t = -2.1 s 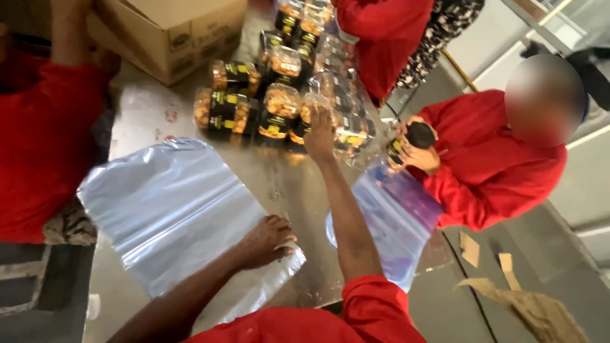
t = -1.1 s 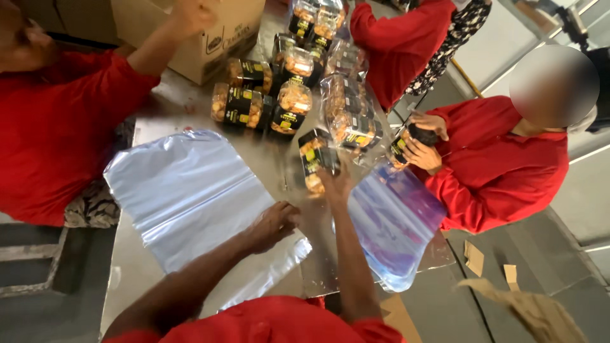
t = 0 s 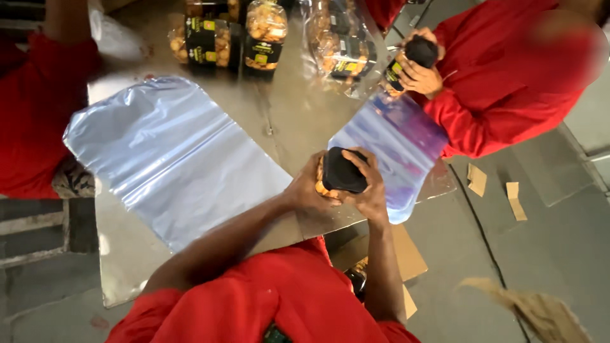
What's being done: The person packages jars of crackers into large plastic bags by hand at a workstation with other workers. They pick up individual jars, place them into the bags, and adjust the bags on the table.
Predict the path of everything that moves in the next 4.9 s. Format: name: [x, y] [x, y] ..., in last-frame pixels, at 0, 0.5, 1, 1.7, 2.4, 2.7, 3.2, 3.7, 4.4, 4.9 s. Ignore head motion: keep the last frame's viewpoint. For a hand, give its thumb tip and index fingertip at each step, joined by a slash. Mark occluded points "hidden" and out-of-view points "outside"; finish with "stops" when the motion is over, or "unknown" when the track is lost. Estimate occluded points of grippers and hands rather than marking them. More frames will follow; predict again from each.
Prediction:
right hand: [331, 194]/[347, 152] [328, 195]/[354, 154] [324, 187]/[350, 156] [323, 181]/[348, 158] [328, 199]/[344, 157] [326, 196]/[345, 156] [342, 192]/[354, 157] [347, 198]/[359, 179] [346, 202]/[371, 175] [374, 188]/[392, 176]

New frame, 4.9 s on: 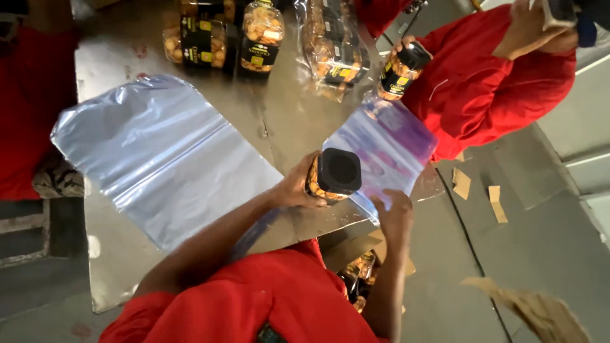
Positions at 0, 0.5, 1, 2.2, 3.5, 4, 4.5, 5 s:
clear cracker jar with black lid: [333, 176] [331, 177] [327, 173] [320, 173] [257, 240] [233, 216] [205, 179] [176, 147]
large clear plastic bag: [167, 162] [178, 171] [176, 174] [173, 188] [172, 177] [170, 178] [173, 182] [168, 168]
left hand: [326, 204]/[324, 151] [285, 200]/[291, 174] [234, 249]/[231, 227] [224, 222]/[218, 216] [197, 243]/[206, 190] [203, 245]/[215, 196] [204, 239]/[216, 196] [224, 222]/[240, 187]
right hand: [368, 192]/[386, 180] [319, 202]/[343, 169] [311, 196]/[343, 167] [306, 188]/[349, 162] [255, 256]/[250, 193] [230, 220]/[232, 170] [212, 164]/[217, 146] [186, 145]/[201, 122]

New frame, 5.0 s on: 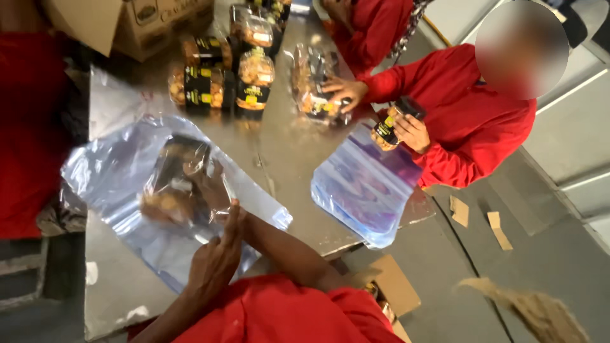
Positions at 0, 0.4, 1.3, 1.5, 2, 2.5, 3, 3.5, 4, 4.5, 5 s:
clear cracker jar with black lid: [177, 179] [172, 178] [155, 146] [149, 144] [137, 139] stops
clear cracker jar with black lid: [200, 88] [200, 88] [200, 88] [200, 88] [200, 88] [248, 98] [265, 135] [287, 202] [319, 192] [316, 201] [326, 202]
large clear plastic bag: [172, 193] [171, 194] [180, 201] [174, 203] [185, 205] [176, 196] stops
left hand: [222, 247]/[237, 213] [234, 246]/[248, 214] [247, 264]/[259, 236] [249, 267]/[257, 234] [237, 269]/[244, 242] [247, 276]/[262, 252] [232, 276]/[243, 256] [267, 199]/[278, 190] [301, 195]/[297, 173] [315, 229]/[302, 173] [323, 229]/[313, 177]
right hand: [187, 178]/[201, 156] [182, 177]/[182, 155] [146, 150]/[158, 131] [151, 153]/[174, 130] [229, 213]/[231, 185] [259, 118]/[262, 95] [252, 152]/[248, 121] [289, 235]/[316, 216] [316, 219]/[336, 185] [317, 238]/[323, 194] [317, 224]/[329, 186]

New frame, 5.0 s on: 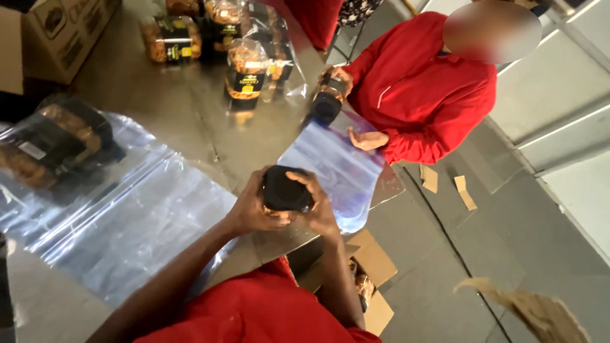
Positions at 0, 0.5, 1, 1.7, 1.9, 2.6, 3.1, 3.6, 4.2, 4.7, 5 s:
clear cracker jar with black lid: [286, 193] [290, 191] [280, 194] [291, 188] [304, 188] stops
left hand: [289, 220]/[273, 166] [296, 223]/[278, 169] [285, 223]/[273, 167] [288, 220]/[269, 167] [287, 222]/[273, 169] [290, 224]/[276, 171] [288, 223]/[276, 169] [296, 220]/[278, 170] [292, 220]/[276, 170] [295, 232]/[281, 167] [298, 225]/[275, 169]
right hand: [281, 216]/[290, 174] [283, 218]/[295, 178] [276, 213]/[292, 177] [277, 216]/[289, 177] [280, 218]/[295, 179] [283, 219]/[298, 183] [282, 217]/[298, 182] [281, 214]/[300, 181] [279, 212]/[303, 180] [297, 229]/[295, 188] [280, 219]/[296, 182]

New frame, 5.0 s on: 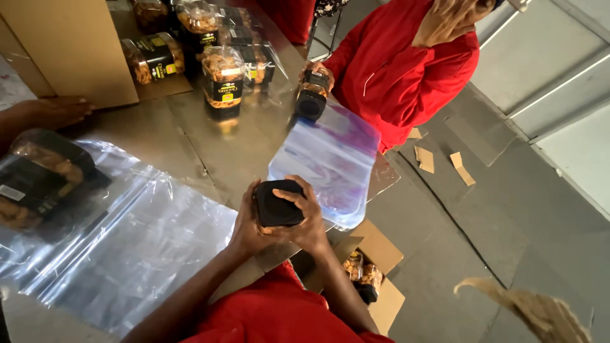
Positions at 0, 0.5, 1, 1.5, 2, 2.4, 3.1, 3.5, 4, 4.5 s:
clear cracker jar with black lid: [278, 207] [278, 207] [274, 202] [273, 212] [269, 219] [271, 218] [272, 204] stops
left hand: [287, 234]/[255, 180] [283, 226]/[256, 183] [282, 220]/[252, 182] [279, 245]/[256, 178] [278, 246]/[252, 183] [280, 246]/[252, 185] [281, 230]/[252, 180] [272, 235]/[260, 183] [273, 236]/[261, 180] [236, 242]/[222, 197]
right hand: [266, 232]/[276, 192] [255, 224]/[280, 191] [250, 215]/[280, 187] [275, 247]/[263, 197] [263, 250]/[262, 201] [261, 244]/[267, 198] [256, 229]/[273, 186] [270, 235]/[270, 189] [305, 216]/[296, 176] [268, 238]/[278, 194]

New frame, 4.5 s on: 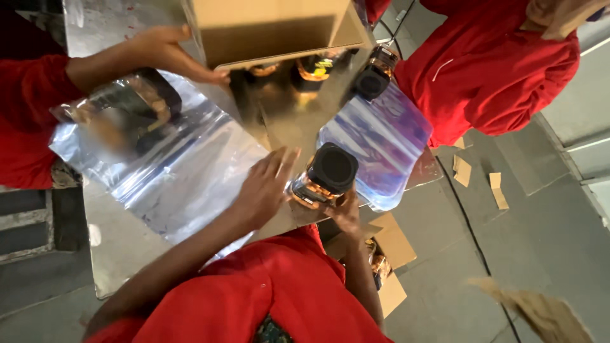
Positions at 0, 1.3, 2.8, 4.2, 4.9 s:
clear cracker jar with black lid: [325, 176] [321, 185] [271, 235] [203, 164] [157, 141]
large clear plastic bag: [167, 164] [182, 181] [181, 182] [184, 175] [182, 169]
left hand: [288, 200]/[290, 154] [217, 219]/[226, 212] [236, 244]/[236, 199] [248, 238]/[261, 204] [248, 241]/[249, 203]
right hand: [317, 206]/[336, 169] [325, 198]/[334, 171] [263, 230]/[260, 189] [216, 164]/[237, 136] [236, 173]/[244, 147]

